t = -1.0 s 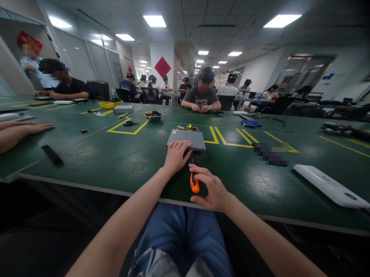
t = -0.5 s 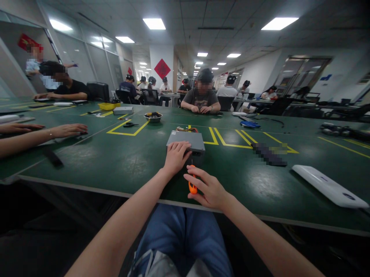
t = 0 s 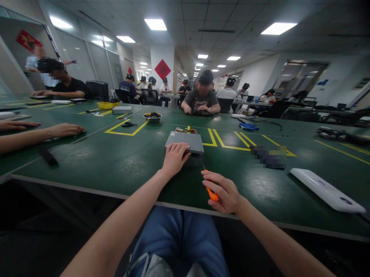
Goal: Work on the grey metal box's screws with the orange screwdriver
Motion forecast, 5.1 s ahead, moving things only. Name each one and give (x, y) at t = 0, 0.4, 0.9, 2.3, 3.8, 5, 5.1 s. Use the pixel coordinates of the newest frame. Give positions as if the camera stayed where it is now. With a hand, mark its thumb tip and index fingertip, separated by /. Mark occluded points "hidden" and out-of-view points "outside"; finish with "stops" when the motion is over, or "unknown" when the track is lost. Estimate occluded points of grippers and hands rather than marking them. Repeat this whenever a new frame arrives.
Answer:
orange and black screwdriver: (209, 185) (208, 183) (209, 184) (208, 182) (206, 185) (198, 187) (197, 187)
right hand: (210, 202)/(203, 184) (208, 200)/(202, 182) (206, 201)/(206, 181) (207, 203)/(205, 179) (206, 201)/(201, 182) (194, 201)/(196, 186) (193, 201)/(195, 185)

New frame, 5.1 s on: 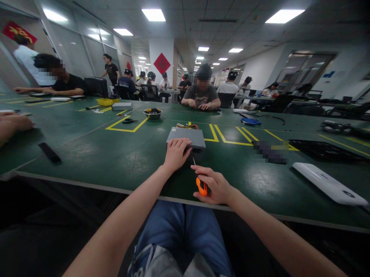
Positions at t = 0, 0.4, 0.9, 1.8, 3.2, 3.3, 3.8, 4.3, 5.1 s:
orange and black screwdriver: (199, 182) (198, 181) (198, 174) (199, 176) (198, 175) (196, 171) (193, 172) (196, 172) (200, 177)
left hand: (190, 149)/(191, 144) (190, 149)/(191, 144) (189, 148)/(192, 144) (188, 148)/(192, 144) (193, 156)/(196, 157) (193, 156)/(196, 156) (187, 151)/(194, 141) (190, 150)/(194, 143) (190, 150)/(193, 144)
right hand: (195, 195)/(197, 180) (194, 194)/(195, 180) (194, 189)/(191, 175) (196, 191)/(197, 174) (194, 192)/(192, 176) (195, 188)/(189, 181) (193, 186)/(187, 181) (189, 186)/(189, 181) (191, 179)/(197, 177)

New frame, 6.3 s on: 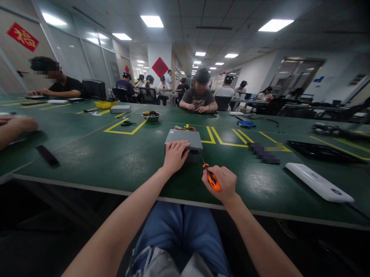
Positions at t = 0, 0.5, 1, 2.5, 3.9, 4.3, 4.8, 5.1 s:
right hand: (205, 172)/(207, 174) (201, 178)/(202, 174) (203, 182)/(203, 172) stops

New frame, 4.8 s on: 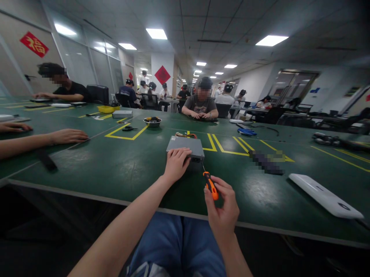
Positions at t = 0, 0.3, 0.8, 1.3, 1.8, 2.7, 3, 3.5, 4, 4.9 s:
orange and black screwdriver: (209, 183) (209, 183) (206, 182) (204, 186) (212, 186) (202, 185) (198, 186) (192, 186) stops
right hand: (206, 193)/(212, 184) (208, 194)/(210, 183) (206, 194)/(208, 182) (203, 197)/(198, 189) (208, 197)/(207, 189) (200, 195)/(196, 185) (198, 202)/(194, 188) (192, 206)/(187, 190) stops

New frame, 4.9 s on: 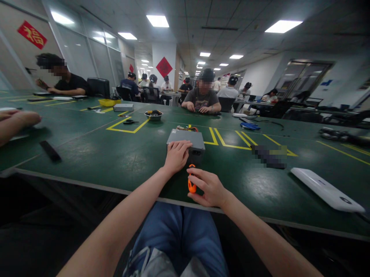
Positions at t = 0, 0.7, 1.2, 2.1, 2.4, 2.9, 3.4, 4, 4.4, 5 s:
left hand: (187, 150)/(193, 146) (187, 151)/(193, 146) (192, 158)/(193, 154) (188, 152)/(193, 145) stops

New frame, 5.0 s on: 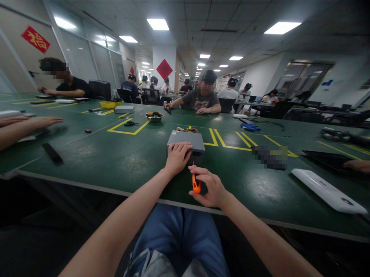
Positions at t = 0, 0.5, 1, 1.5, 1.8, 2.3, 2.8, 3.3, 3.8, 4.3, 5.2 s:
orange and black screwdriver: (195, 179) (192, 180) (192, 180) (192, 179) (194, 181) (194, 181) (197, 182) (195, 181) (195, 180) (196, 180) (211, 179)
right hand: (191, 194)/(192, 179) (188, 196)/(189, 180) (190, 196)/(188, 180) (191, 196)/(187, 179) (190, 195)/(191, 179) (190, 196)/(189, 180) (193, 199)/(190, 183) (193, 196)/(192, 181) (192, 197)/(191, 181) (193, 195)/(191, 180) (207, 183)/(205, 174)

